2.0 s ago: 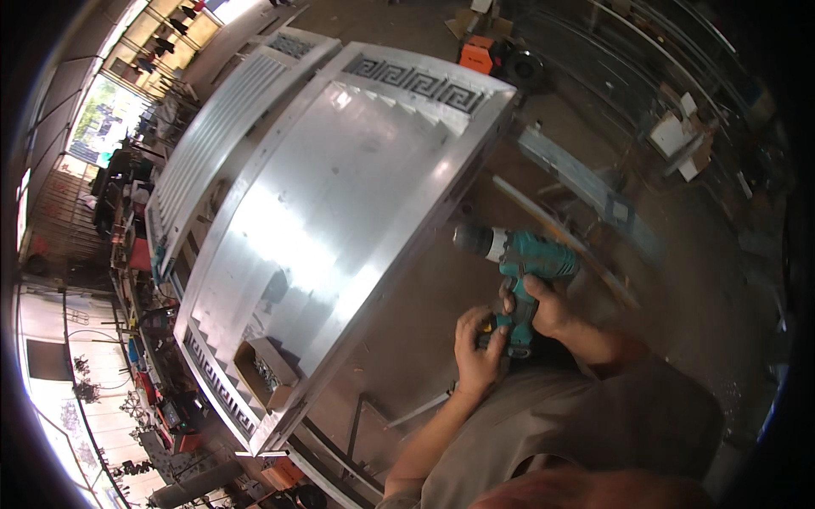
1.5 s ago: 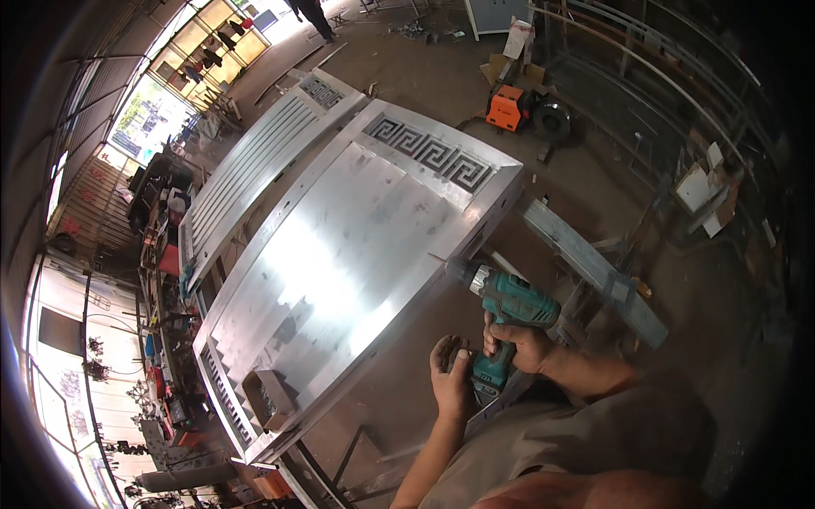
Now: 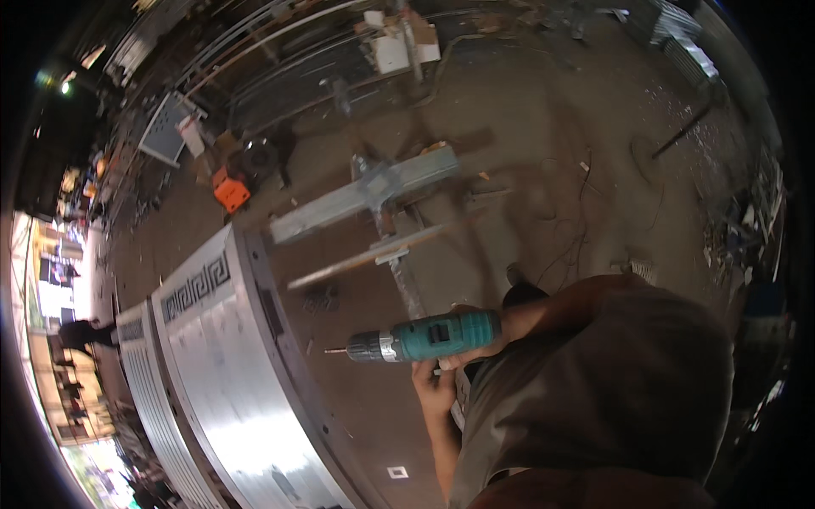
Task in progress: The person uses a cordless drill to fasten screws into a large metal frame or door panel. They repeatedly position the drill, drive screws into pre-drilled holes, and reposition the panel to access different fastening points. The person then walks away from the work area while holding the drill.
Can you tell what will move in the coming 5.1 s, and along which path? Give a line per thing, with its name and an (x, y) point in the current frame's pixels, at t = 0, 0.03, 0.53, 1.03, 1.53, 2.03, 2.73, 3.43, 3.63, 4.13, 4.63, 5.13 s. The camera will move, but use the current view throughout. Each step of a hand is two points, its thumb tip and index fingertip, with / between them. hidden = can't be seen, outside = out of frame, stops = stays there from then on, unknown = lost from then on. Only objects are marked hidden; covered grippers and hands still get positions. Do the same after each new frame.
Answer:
teal cordless drill: (430, 337) (438, 329) (574, 173) (597, 76) (572, 12) (534, 20) outside outside (294, 12) (232, 65) (195, 109) (157, 172)
black drill battery pack: hidden hidden hidden (558, 75) (531, 19) (507, 23) (435, 13) (318, 19) (298, 30) (236, 84) (202, 135) (169, 197)
left hand: (457, 358)/(445, 345) (460, 349)/(448, 336) (551, 175)/(542, 171) (557, 74)/(549, 74) (527, 21)/(521, 23) (521, 27)/(510, 26) (448, 19)/(433, 24) (326, 20)/(317, 29) (307, 30)/(302, 42) (244, 81)/(239, 96) (213, 130)/(214, 149) (183, 196)/(189, 210)
right hand: (446, 366)/(430, 357) (455, 358)/(439, 348) (590, 190)/(559, 166) (580, 79)/(574, 75) (554, 18)/(550, 16) (530, 19)/(524, 22) outside (320, 2)/(318, 5) (298, 13)/(296, 18) (236, 64)/(234, 69) (194, 112)/(195, 118) (160, 175)/(155, 185)

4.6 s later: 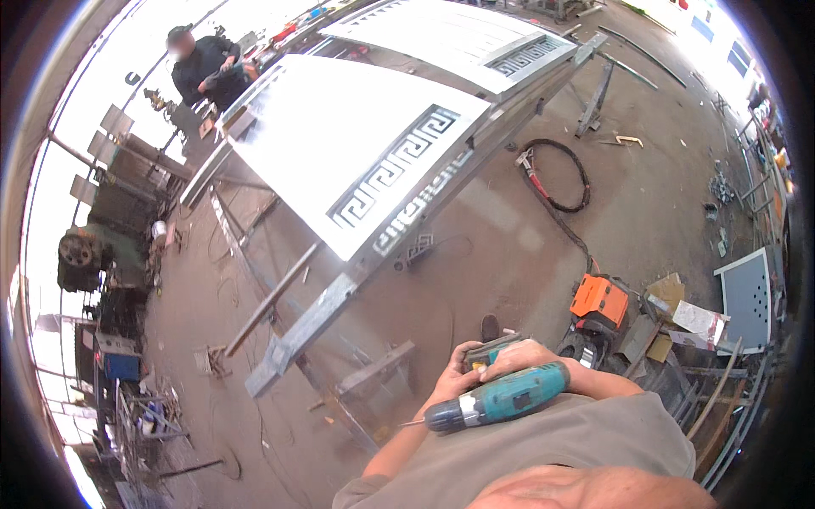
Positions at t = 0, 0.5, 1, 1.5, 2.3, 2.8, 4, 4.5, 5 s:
teal cordless drill: (506, 397) (518, 238) (503, 151) (588, 119) (683, 132) (728, 120) (732, 94) (732, 83) (735, 78)
black drill battery pack: (484, 354) (494, 223) (494, 153) (578, 123) (664, 125) (690, 94) (712, 83) (716, 76) (720, 67)
left hand: (484, 370)/(481, 342) (482, 245)/(482, 235) (485, 173)/(497, 179) (571, 135)/(570, 141) (658, 115)/(661, 128) (686, 86)/(684, 90) (712, 78)/(709, 81) (714, 71)/(713, 74) (719, 63)/(717, 66)
right hand: (504, 390)/(487, 379) (508, 239)/(497, 217) (498, 151)/(485, 136) (589, 119)/(578, 107) (684, 134)/(680, 130) (716, 110)/(717, 114) (727, 89)/(727, 91) (728, 78)/(728, 79) (731, 73)/(731, 75)

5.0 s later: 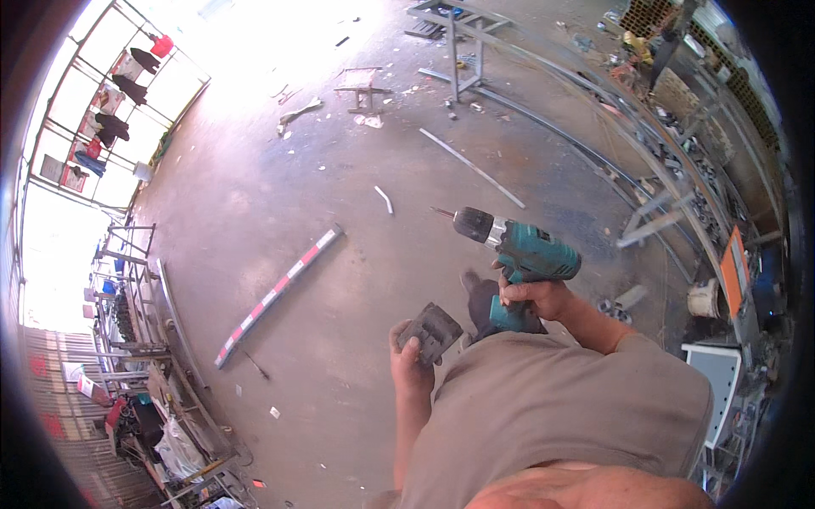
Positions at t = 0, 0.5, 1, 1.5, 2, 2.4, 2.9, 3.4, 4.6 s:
teal cordless drill: (527, 249) (350, 76) (292, 38) (259, 29) (262, 7) outside outside outside outside
black drill battery pack: (430, 333) (313, 148) (265, 67) (245, 40) (248, 17) (251, 8) outside outside outside
left hand: (414, 343)/(409, 324) (289, 148)/(303, 149) (255, 66)/(260, 68) (238, 38)/(241, 39) (247, 14)/(249, 15) (248, 6)/(250, 7) outside outside outside
right hand: (506, 296)/(494, 271) (338, 96)/(335, 95) (280, 49)/(282, 48) (262, 28)/(260, 28) (261, 8)/(262, 8) outside outside outside outside

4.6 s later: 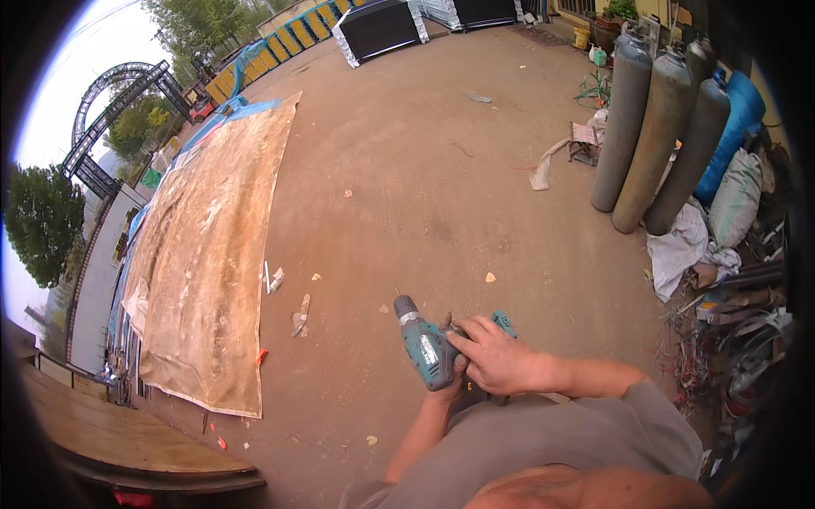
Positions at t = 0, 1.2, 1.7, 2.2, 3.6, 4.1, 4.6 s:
teal cordless drill: (430, 352) (477, 41) (499, 17) (522, 7) outside outside outside
black drill battery pack: (471, 386) (496, 47) (511, 23) (531, 10) outside outside outside
left hand: (471, 353)/(450, 318) (488, 38)/(483, 47) (507, 17)/(503, 22) (529, 6)/(527, 10) outside outside outside
right hand: (473, 364)/(453, 334) outside unknown

